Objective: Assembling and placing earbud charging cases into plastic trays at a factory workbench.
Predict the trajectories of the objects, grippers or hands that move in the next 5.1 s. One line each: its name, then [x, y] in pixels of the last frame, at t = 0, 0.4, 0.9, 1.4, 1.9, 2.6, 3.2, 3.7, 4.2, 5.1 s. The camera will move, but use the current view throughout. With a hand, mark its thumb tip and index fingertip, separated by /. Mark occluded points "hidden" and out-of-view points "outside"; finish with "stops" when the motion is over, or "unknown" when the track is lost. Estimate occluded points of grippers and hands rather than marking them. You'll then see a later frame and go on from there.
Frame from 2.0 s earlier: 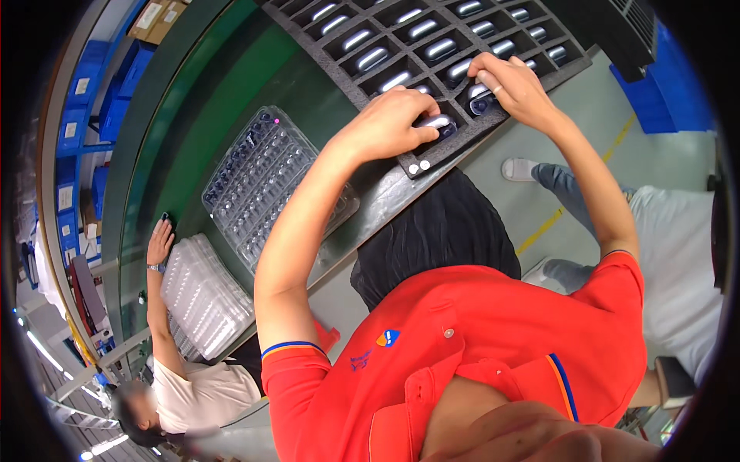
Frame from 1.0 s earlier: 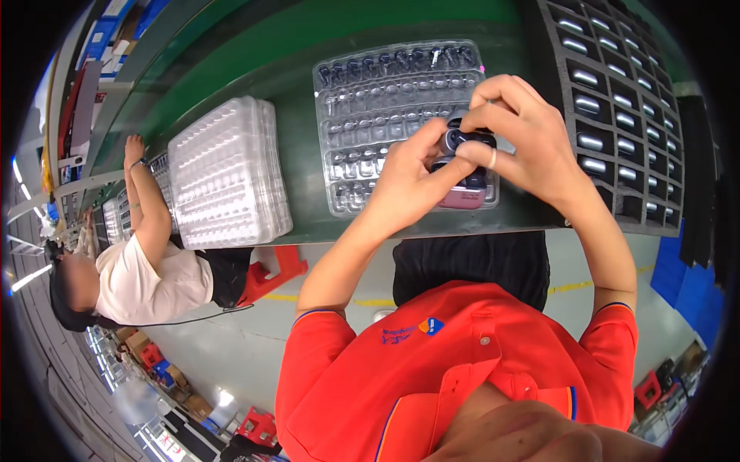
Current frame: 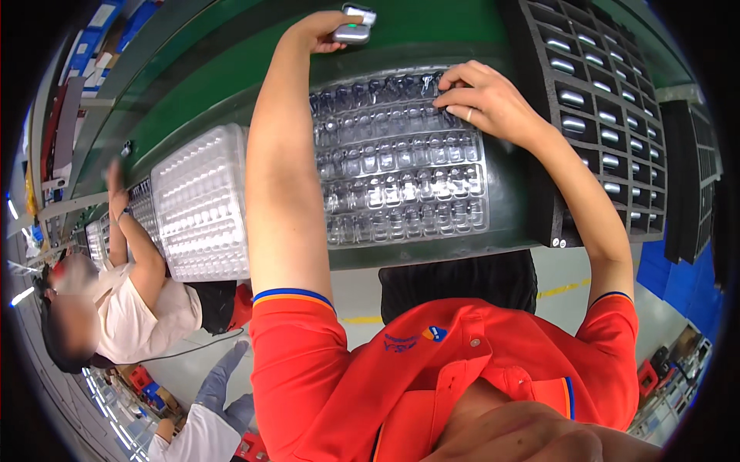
dark blue earbud charging case: [351, 33] [349, 44] [436, 105] [476, 63] [401, 14] [186, 109] stops
dark blue earbud charging case: [360, 15] [334, 32] [334, 32] [334, 32] [334, 32] [334, 32] [334, 32] [334, 32] hidden hidden
dark blue earbud charging case: [571, 98] [571, 98] [571, 98] [571, 98] [571, 98] [571, 98] [578, 128] [501, 76] [421, 172] [339, 40]
dark blue earbud charging case: [573, 124] [573, 124] [573, 124] hidden hidden [581, 165] [580, 165] [595, 134] [452, 113] [320, 62]
left hand: [365, 19]/[355, 31] [346, 14]/[342, 21] [444, 133]/[428, 75] [471, 82]/[470, 36] [399, 25]/[383, 4] [558, 115]/[558, 112] [568, 133]/[564, 117] [484, 42]/[492, 44] [447, 134]/[433, 124] [348, 17]/[346, 28]
right hand: [455, 108]/[446, 101] [458, 53]/[446, 32] [463, 98]/[450, 84] [490, 45]/[484, 39] [460, 118]/[456, 104] [579, 163]/[578, 151] [579, 168]/[575, 154] [607, 121]/[592, 120] [461, 88]/[462, 68] [434, 113]/[429, 99]

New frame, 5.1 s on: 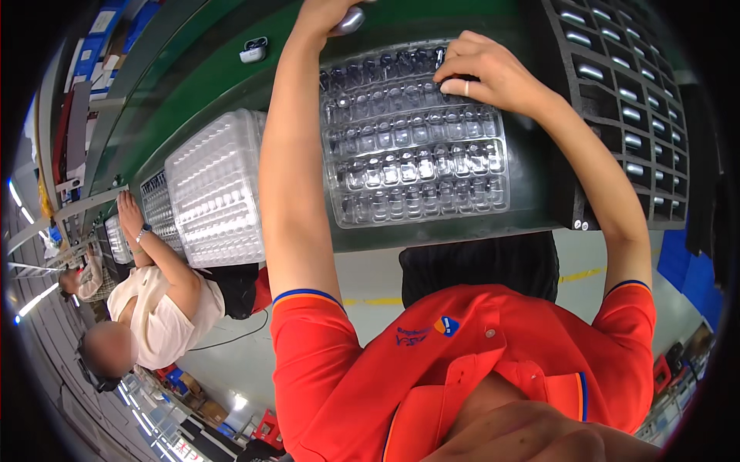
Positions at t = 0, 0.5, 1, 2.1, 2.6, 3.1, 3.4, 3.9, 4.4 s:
dark blue earbud charging case: [349, 20] [368, 15] [420, 57] outside [360, 4] [332, 13] stops
dark blue earbud charging case: [323, 38] [276, 33] stops
dark blue earbud charging case: [620, 62] [620, 62] [620, 62] [620, 62] [620, 62] [616, 80] [613, 89] [618, 84] [622, 91]
left hand: outside/[356, 8] outside [415, 66]/[401, 43] [372, 3]/outside [359, 12]/outside [595, 76]/[593, 70] [584, 76]/[576, 67] [602, 92]/[589, 67] [607, 79]/[594, 67]
right hand: [451, 88]/[445, 74] [456, 34]/[447, 15] [426, 41]/[425, 43] [433, 88]/[433, 80] [435, 85]/[425, 74] [626, 86]/[626, 81] [615, 97]/[613, 82] [624, 99]/[624, 85] [616, 91]/[618, 85]

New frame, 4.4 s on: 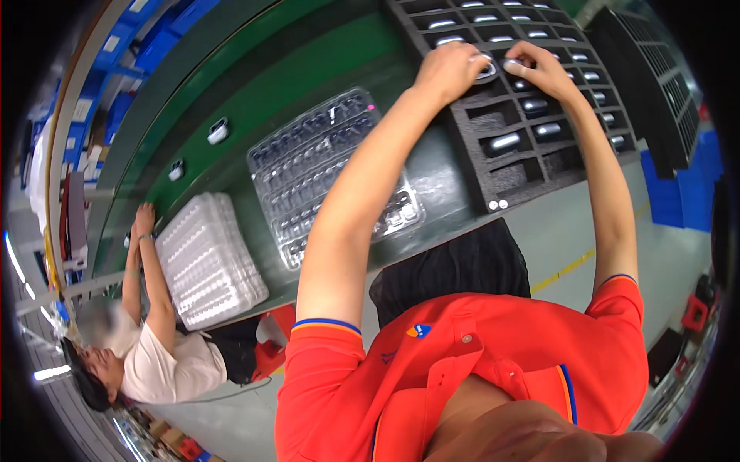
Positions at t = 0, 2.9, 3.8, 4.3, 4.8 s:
dark blue earbud charging case: [483, 69] hidden [325, 106] [291, 74] [295, 86]
dark blue earbud charging case: [516, 65] hidden [236, 109] stops
left hand: [489, 62]/[477, 58] [235, 87]/[245, 89] [340, 118]/[328, 79] [299, 76]/[294, 64] [489, 138]/[484, 135]
right hand: [508, 68]/[510, 61] [390, 141]/[363, 127] [355, 79]/[358, 67] [379, 156]/[366, 145] [543, 144]/[540, 136]

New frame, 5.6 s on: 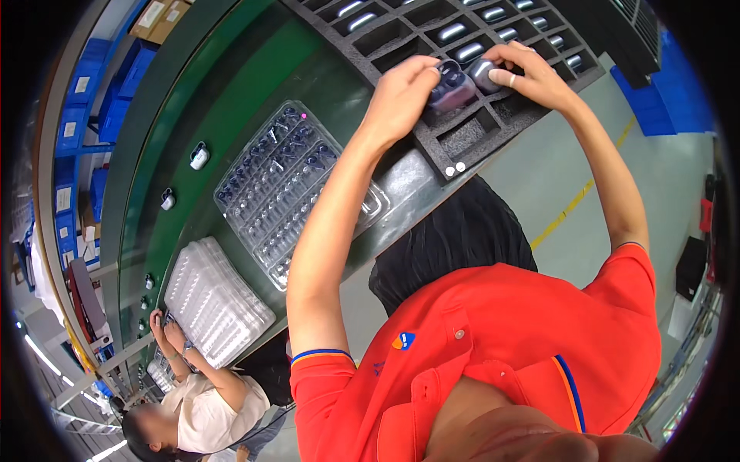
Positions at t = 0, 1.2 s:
dark blue earbud charging case: [451, 87] [305, 239]
dark blue earbud charging case: [486, 75] [279, 194]
left hand: [436, 72]/[442, 73] [295, 205]/[289, 200]
right hand: [495, 75]/[487, 58] [264, 139]/[262, 132]

